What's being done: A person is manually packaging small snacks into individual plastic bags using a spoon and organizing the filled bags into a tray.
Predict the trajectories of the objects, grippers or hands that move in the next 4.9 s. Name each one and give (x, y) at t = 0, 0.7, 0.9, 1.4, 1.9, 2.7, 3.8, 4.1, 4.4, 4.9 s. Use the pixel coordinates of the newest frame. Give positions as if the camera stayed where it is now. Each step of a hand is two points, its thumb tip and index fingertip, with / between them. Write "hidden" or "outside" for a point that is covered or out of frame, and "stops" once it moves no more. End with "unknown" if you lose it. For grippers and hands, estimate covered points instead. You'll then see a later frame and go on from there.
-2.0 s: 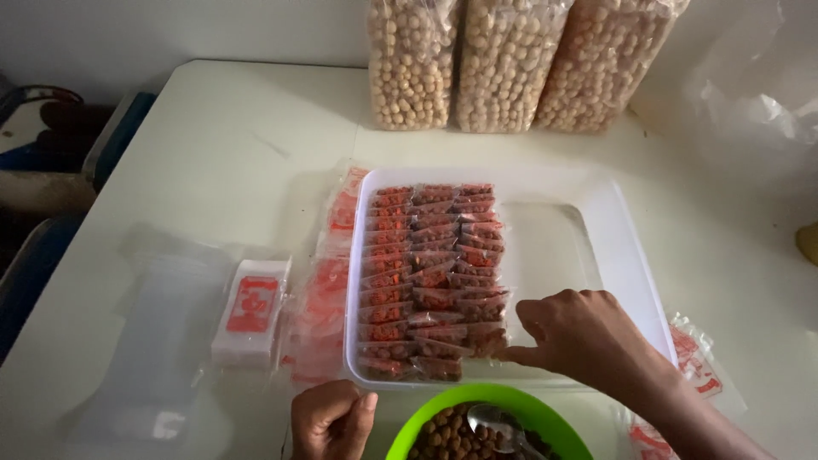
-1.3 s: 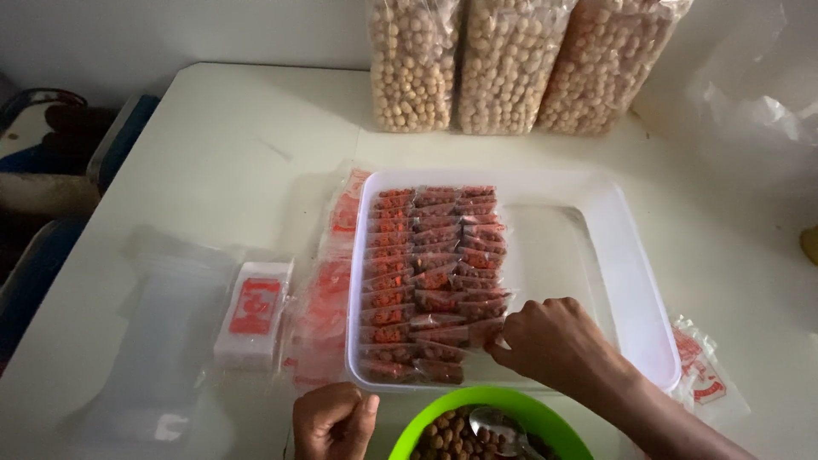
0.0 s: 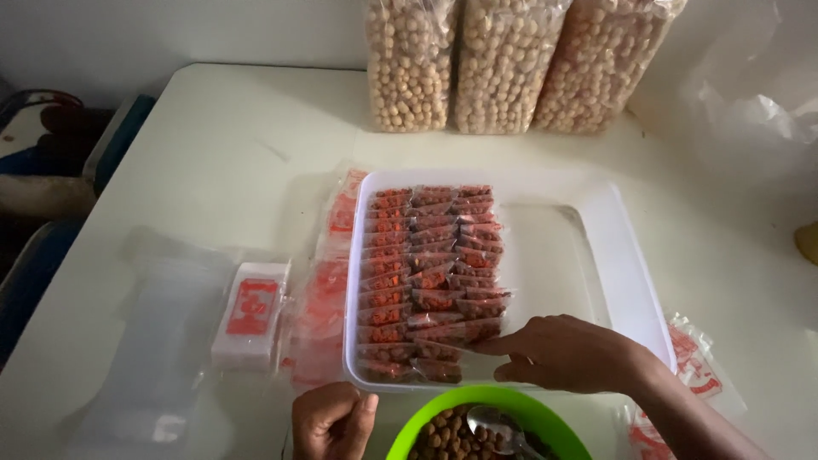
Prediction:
right hand: (505, 371)/(470, 348) (508, 373)/(480, 353) (503, 388)/(473, 367) (521, 367)/(492, 367) (535, 339)/(518, 342) (499, 335)/(492, 341) (505, 339)/(499, 347) (491, 325)/(493, 338) (493, 338)/(490, 352) (497, 345)/(535, 343)

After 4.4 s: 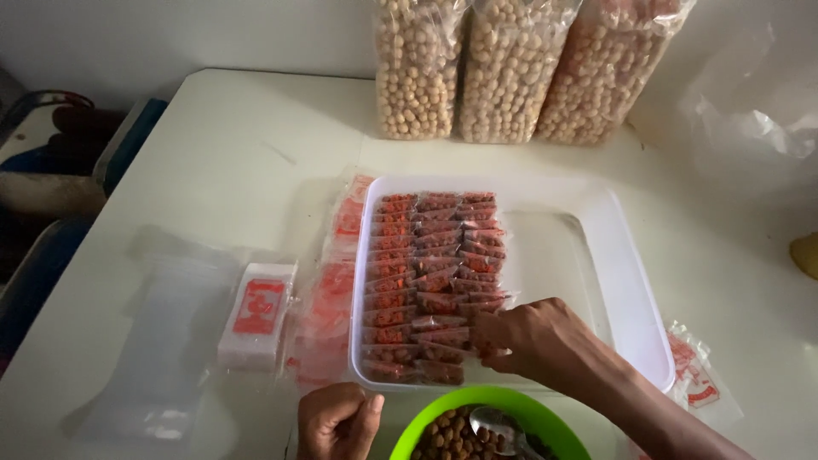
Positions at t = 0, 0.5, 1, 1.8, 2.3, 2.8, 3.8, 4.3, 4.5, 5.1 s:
metal spoon: (518, 440) (518, 440) (518, 440) (518, 440) (527, 433) (545, 424) (549, 439) (575, 432) (570, 427) (563, 432)
small clear bag with red print: (353, 210) (353, 210) (353, 210) (314, 265) outside (433, 457) outside outside stops
left hand: (378, 395)/(346, 433) (377, 402)/(339, 441) (318, 236)/(332, 236) (313, 240)/(291, 255) outside outside/(441, 399) outside outside outside outside
right hand: (498, 341)/(495, 355) (502, 348)/(539, 346) (636, 392)/(689, 414) outside outside outside outside/(580, 456) (610, 455)/(620, 447) (615, 447)/(626, 434) outside

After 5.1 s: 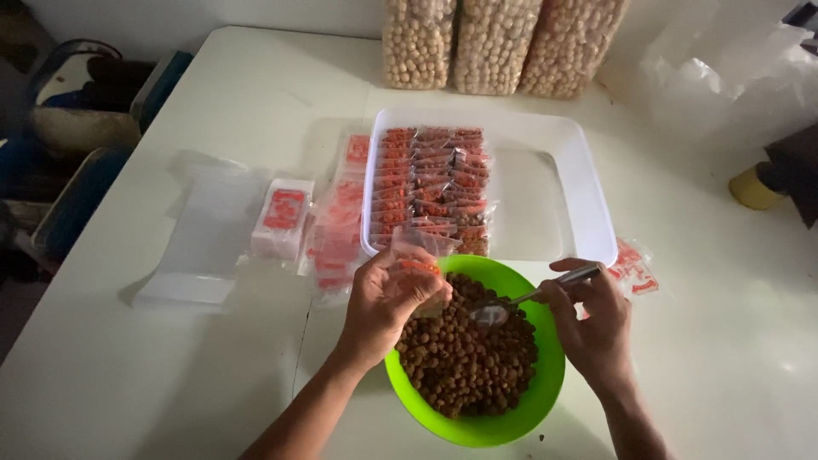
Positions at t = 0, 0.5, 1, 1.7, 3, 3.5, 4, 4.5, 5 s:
metal spoon: (529, 295) (574, 274) (584, 243) (548, 264) (505, 263) (528, 248) (608, 239) (622, 240) (620, 239)
small clear bag with red print: (421, 263) (424, 269) (452, 296) (462, 299) (412, 256) (423, 254) (456, 293) (472, 295) (471, 300)
left hand: (440, 282)/(433, 270) (446, 291)/(436, 274) (467, 317)/(458, 296) (474, 326)/(472, 305) (442, 270)/(438, 262) (442, 279)/(440, 256) (468, 318)/(466, 298) (472, 314)/(471, 299) (468, 301)/(474, 305)
right hand: (548, 285)/(538, 292) (602, 250)/(619, 234) (618, 216)/(645, 194) (562, 255)/(580, 257) (518, 241)/(519, 243) (543, 225)/(541, 208) (647, 208)/(661, 187) (653, 210)/(677, 191) (654, 206)/(681, 188)

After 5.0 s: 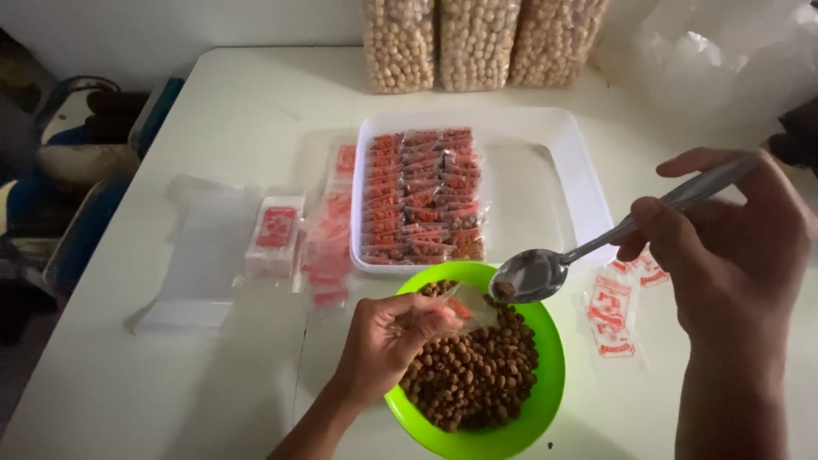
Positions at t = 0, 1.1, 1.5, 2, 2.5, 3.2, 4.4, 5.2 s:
metal spoon: (603, 240) (586, 260) (542, 264) (541, 244) (493, 265) (500, 254) (562, 236) (498, 265)
small clear bag with red print: (454, 312) (454, 318) (442, 305) (433, 258) (392, 254) (404, 262) (438, 282) (410, 264)
left hand: (448, 315)/(460, 316) (456, 329)/(454, 324) (455, 342)/(454, 294) (424, 294)/(420, 290) (402, 282)/(395, 283) (408, 285)/(410, 280) (446, 319)/(439, 282) (430, 299)/(428, 290)
right hand: (637, 204)/(664, 182) (606, 233)/(631, 208) (557, 257)/(579, 257) (558, 227)/(575, 227) (503, 256)/(506, 247) (517, 229)/(516, 224) (637, 213)/(613, 238) (511, 261)/(504, 258)

